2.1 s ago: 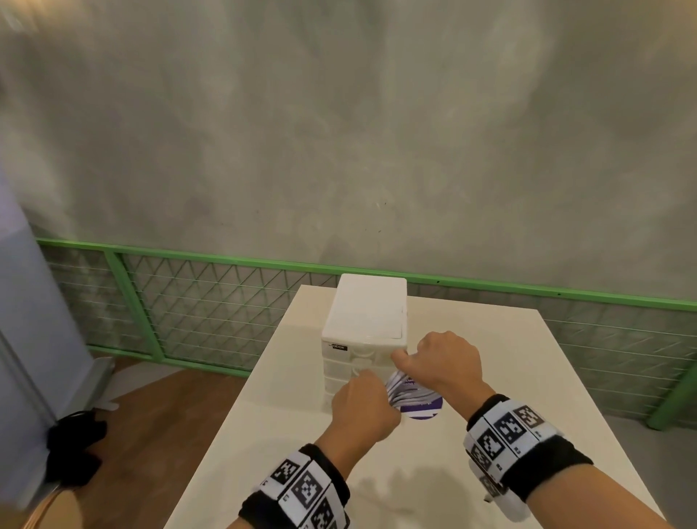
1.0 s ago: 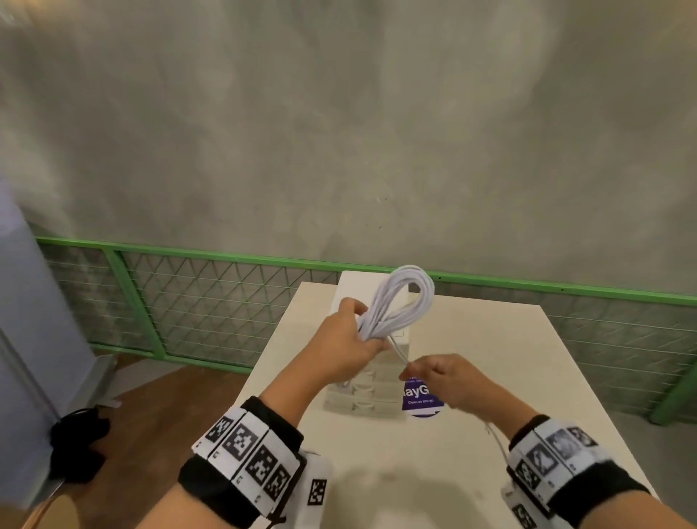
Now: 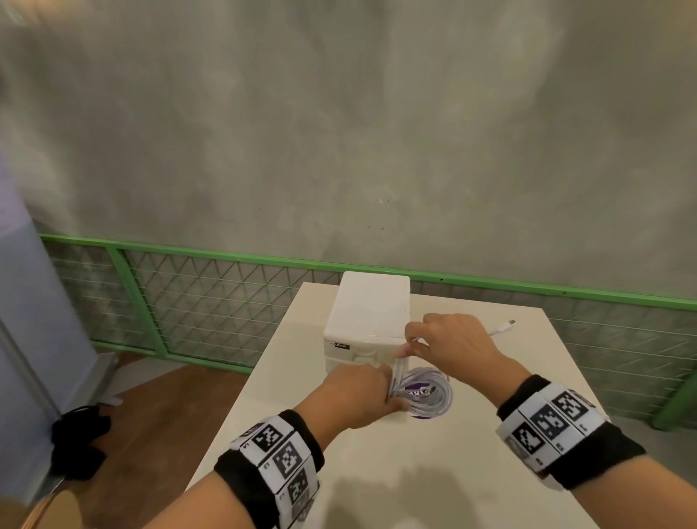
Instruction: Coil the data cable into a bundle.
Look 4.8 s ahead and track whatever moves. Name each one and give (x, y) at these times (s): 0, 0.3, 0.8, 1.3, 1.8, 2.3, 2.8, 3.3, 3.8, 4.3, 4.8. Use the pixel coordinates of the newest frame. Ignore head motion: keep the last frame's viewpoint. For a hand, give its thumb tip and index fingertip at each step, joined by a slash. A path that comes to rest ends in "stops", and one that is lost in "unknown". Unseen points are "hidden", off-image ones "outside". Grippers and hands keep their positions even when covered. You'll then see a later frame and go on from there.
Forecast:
white data cable: (414, 392) (422, 410) (388, 350) (402, 356) (406, 400) (436, 434) (433, 394) (424, 399) (411, 383) (413, 384) (404, 404)
left hand: (408, 399)/(382, 379) (418, 414)/(397, 404) (367, 332)/(373, 358) (391, 356)/(383, 363) (401, 382)/(386, 391) (429, 411)/(393, 429) (431, 396)/(411, 399) (422, 399)/(424, 394) (407, 380)/(410, 373) (406, 383)/(408, 379) (420, 370)/(426, 372)
right hand: (393, 342)/(409, 332) (394, 352)/(409, 348) (412, 370)/(414, 407) (392, 364)/(396, 377) (402, 319)/(386, 381) (395, 381)/(400, 348) (423, 378)/(421, 377) (426, 386)/(414, 391) (432, 380)/(416, 377) (415, 387)/(416, 367) (425, 378)/(426, 349)

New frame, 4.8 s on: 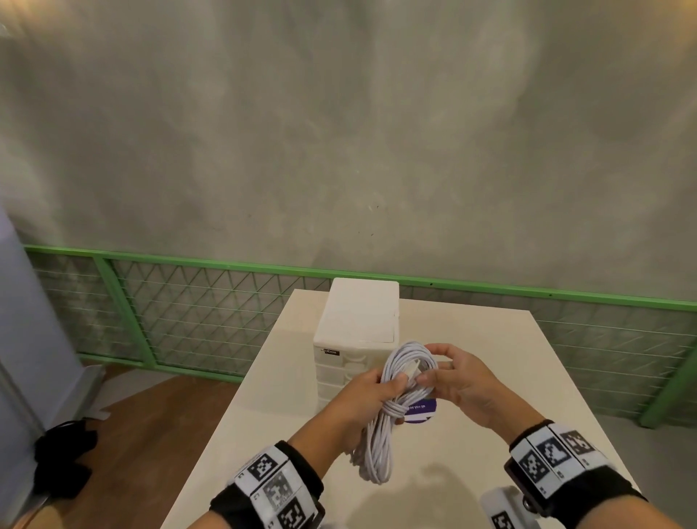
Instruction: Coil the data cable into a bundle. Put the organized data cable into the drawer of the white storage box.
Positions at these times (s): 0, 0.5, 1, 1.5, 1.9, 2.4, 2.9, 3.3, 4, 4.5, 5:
white data cable: (392, 408) (386, 381) (380, 401) (374, 394) (361, 388) (370, 401) (404, 439) (450, 480) (460, 489) (422, 449) (422, 449)
left hand: (407, 373)/(413, 376) (399, 356)/(396, 358) (403, 372)/(410, 374) (395, 387)/(401, 384) (378, 383)/(379, 378) (392, 357)/(388, 368) (400, 375)/(425, 400) (457, 490)/(432, 465) (459, 505)/(453, 497) (381, 356)/(384, 353) (340, 346)/(352, 329)
right hand: (413, 382)/(413, 352) (399, 362)/(395, 344) (406, 376)/(389, 350) (397, 364)/(394, 347) (386, 387)/(379, 363) (384, 372)/(388, 363) (409, 409)/(410, 402) (452, 467)/(461, 471) (460, 482)/(473, 503) (401, 421)/(399, 409) (363, 425)/(355, 391)

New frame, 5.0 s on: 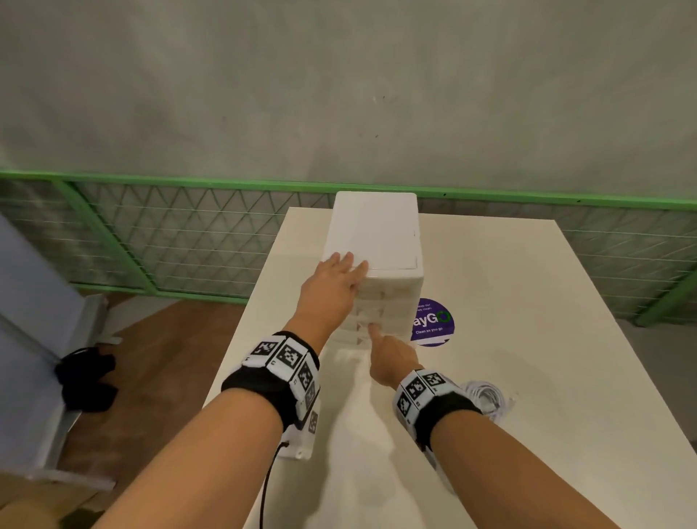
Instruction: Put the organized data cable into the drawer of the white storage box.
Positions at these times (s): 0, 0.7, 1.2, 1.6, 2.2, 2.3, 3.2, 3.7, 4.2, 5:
white data cable: (484, 404) (484, 404) (484, 413) (463, 386) (381, 370) (375, 370) (371, 357) (383, 337) stops
translucent plastic drawer: (359, 338) (364, 381) (364, 381) (364, 381) (364, 381) (364, 381) (367, 379) (371, 349) stops
left hand: (353, 276)/(365, 255) (348, 274)/(360, 257) (348, 276)/(361, 261) (350, 274)/(362, 257) (352, 274)/(366, 255) (352, 274)/(366, 256) (375, 283)/(372, 249) stops
right hand: (381, 356)/(369, 321) (416, 435)/(391, 409) (462, 416)/(503, 396) (446, 385)/(452, 339) (354, 342)/(366, 331) (353, 340)/(364, 327) (377, 420)/(417, 331) (380, 367)/(396, 334) (376, 366)/(422, 304) (381, 391)/(393, 339)

